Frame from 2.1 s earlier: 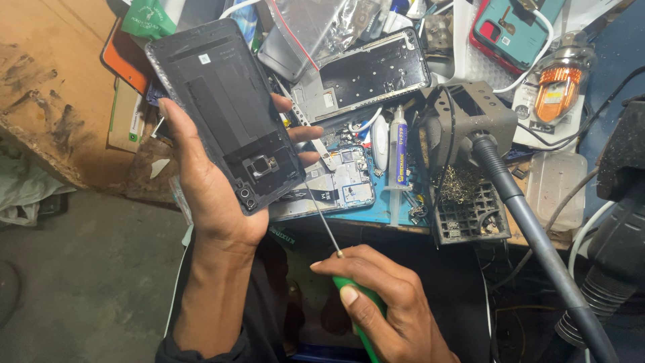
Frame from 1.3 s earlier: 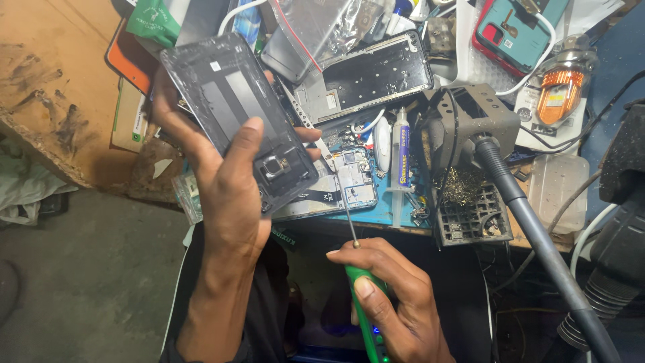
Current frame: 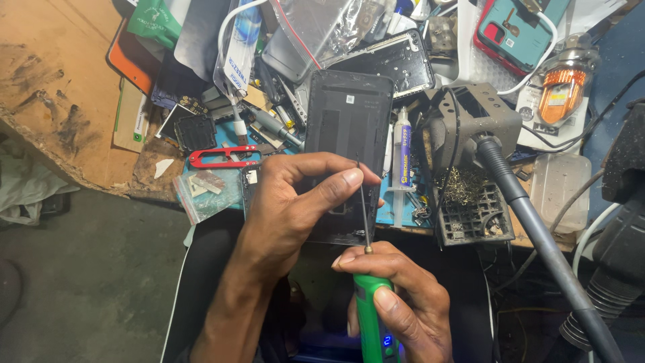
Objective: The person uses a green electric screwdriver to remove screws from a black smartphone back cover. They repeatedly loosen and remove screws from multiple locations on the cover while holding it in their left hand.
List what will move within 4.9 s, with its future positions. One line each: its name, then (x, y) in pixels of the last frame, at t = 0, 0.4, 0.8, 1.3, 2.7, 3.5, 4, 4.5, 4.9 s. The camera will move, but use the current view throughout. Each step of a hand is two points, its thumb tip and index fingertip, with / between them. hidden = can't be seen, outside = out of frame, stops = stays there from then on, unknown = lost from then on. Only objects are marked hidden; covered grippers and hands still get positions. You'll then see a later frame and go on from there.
black smartphone back cover: (344, 153) (332, 143) (308, 128) (329, 144) (284, 127) (321, 132) (304, 118) stops
green electric screwdriver: (372, 290) (370, 292) (362, 304) (380, 283) (375, 259) (374, 251) (356, 267) (341, 288) (348, 285)
left hand: (357, 177)/(370, 180) (349, 162)/(360, 166) (323, 142)/(336, 147) (288, 148)/(321, 182) (260, 133)/(241, 104) (274, 127)/(285, 125) (263, 120)/(268, 106) (260, 122)/(270, 112) (261, 121)/(278, 117)
right hand: (384, 291)/(347, 267) (384, 294)/(344, 269) (374, 305)/(334, 284) (388, 271)/(360, 250) (382, 253)/(360, 211) (375, 252)/(366, 191) (361, 274)/(331, 229) (339, 298)/(307, 272) (348, 293)/(320, 268)

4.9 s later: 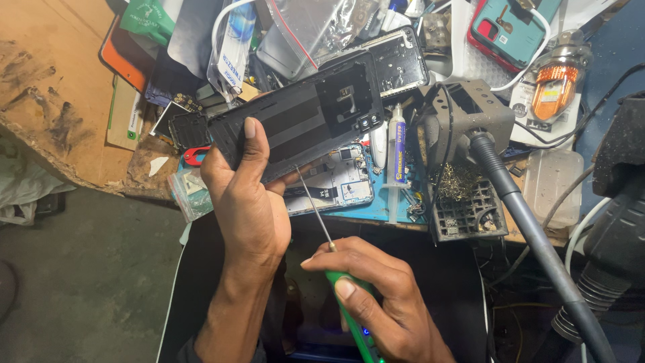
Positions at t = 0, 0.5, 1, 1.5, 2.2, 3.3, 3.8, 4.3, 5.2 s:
black smartphone back cover: (297, 120) (300, 121) (303, 121) (307, 124) (308, 123) (304, 119) (300, 119) (300, 119) (313, 129)
green electric screwdriver: (343, 282) (350, 278) (345, 284) (341, 291) (343, 290) (365, 272) (379, 265) (383, 264) (370, 281)
left hand: (253, 119)/(270, 114) (254, 124)/(266, 114) (257, 125)/(275, 117) (260, 127)/(269, 111) (258, 123)/(268, 109) (257, 123)/(272, 111) (252, 124)/(266, 109) (251, 122)/(265, 111) (274, 132)/(229, 92)
right hand: (342, 291)/(314, 266) (350, 279)/(319, 258) (344, 296)/(313, 274) (336, 301)/(305, 281) (340, 300)/(311, 281) (366, 267)/(337, 255) (386, 262)/(356, 244) (391, 260)/(360, 243) (376, 281)/(342, 266)

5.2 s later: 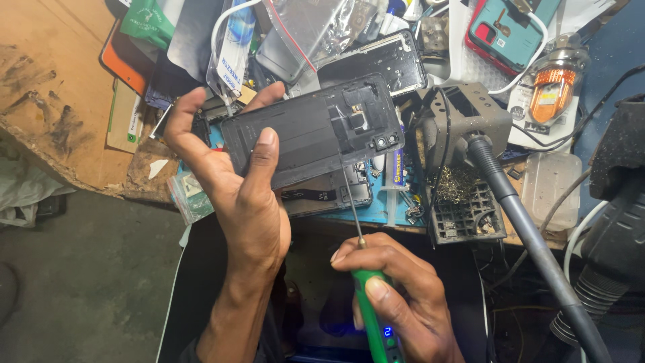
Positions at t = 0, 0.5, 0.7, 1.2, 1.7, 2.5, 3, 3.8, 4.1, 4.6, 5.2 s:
black smartphone back cover: (311, 133) (361, 165) (363, 168) (332, 158) (350, 154) (293, 104) (272, 103) (252, 99) (257, 101) stops
green electric screwdriver: (369, 283) (354, 287) (355, 285) (359, 270) (373, 258) (360, 267) (348, 268) (348, 275) (342, 284) (340, 287) (345, 282)
left hand: (274, 136)/(228, 96) (324, 163)/(342, 168) (331, 168)/(344, 167) (274, 134)/(274, 124) (307, 153)/(312, 136) (274, 138)/(263, 91) (217, 122)/(293, 82) (206, 123)/(281, 87) (210, 124)/(285, 91) stops
right hand: (375, 284)/(341, 268) (365, 291)/(328, 270) (366, 286)/(329, 269) (363, 280)/(345, 221) (374, 270)/(368, 205) (357, 272)/(337, 234) (356, 270)/(322, 244) (349, 278)/(323, 257) (340, 296)/(316, 267) (339, 298)/(315, 275) (342, 287)/(320, 268)

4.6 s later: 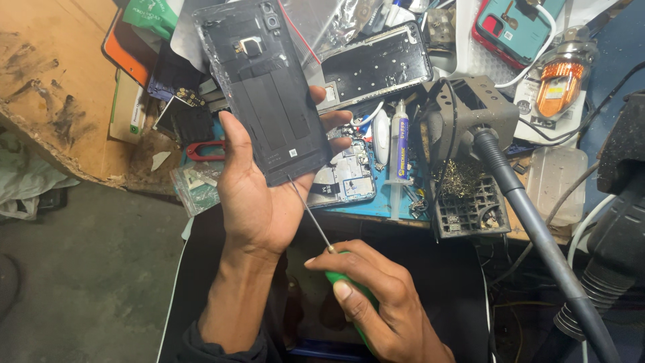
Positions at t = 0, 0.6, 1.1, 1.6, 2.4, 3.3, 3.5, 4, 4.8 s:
green electric screwdriver: (343, 279) (348, 275) (344, 279) (345, 277) (339, 281) (344, 278) (344, 279) (350, 274) (357, 269)
right hand: (341, 290)/(318, 267) (344, 279)/(322, 260) (342, 288)/(318, 264) (339, 285)/(317, 261) (335, 291)/(313, 269) (339, 286)/(317, 264) (340, 287)/(318, 263) (345, 274)/(323, 256) (353, 266)/(332, 249)

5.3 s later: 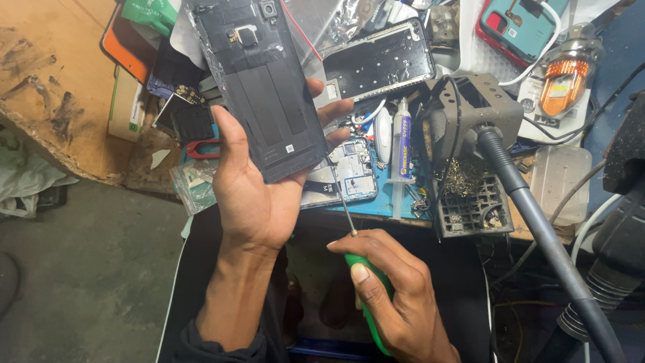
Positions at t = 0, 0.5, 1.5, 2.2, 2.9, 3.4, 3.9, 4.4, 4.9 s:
left hand: (206, 109)/(289, 76) (208, 112)/(291, 75) (204, 110)/(283, 72) (210, 111)/(290, 75) (217, 113)/(295, 80) stops

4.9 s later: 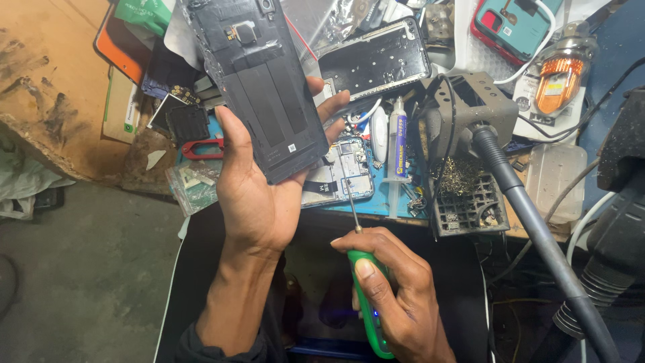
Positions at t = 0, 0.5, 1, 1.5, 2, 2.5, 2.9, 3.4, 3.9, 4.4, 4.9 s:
black smartphone back cover: (257, 83) (259, 90) (267, 93) (270, 94) (261, 86) (293, 104) (330, 130) (334, 134) stops
left hand: (213, 114)/(288, 74) (211, 111)/(287, 74) (216, 111)/(294, 77) (219, 111)/(300, 78) (212, 112)/(290, 76) (305, 124)/(249, 67) (350, 157)/(359, 155) (349, 149)/(360, 149) (349, 139)/(355, 130) (346, 150)/(360, 149) (351, 150)/(360, 148)

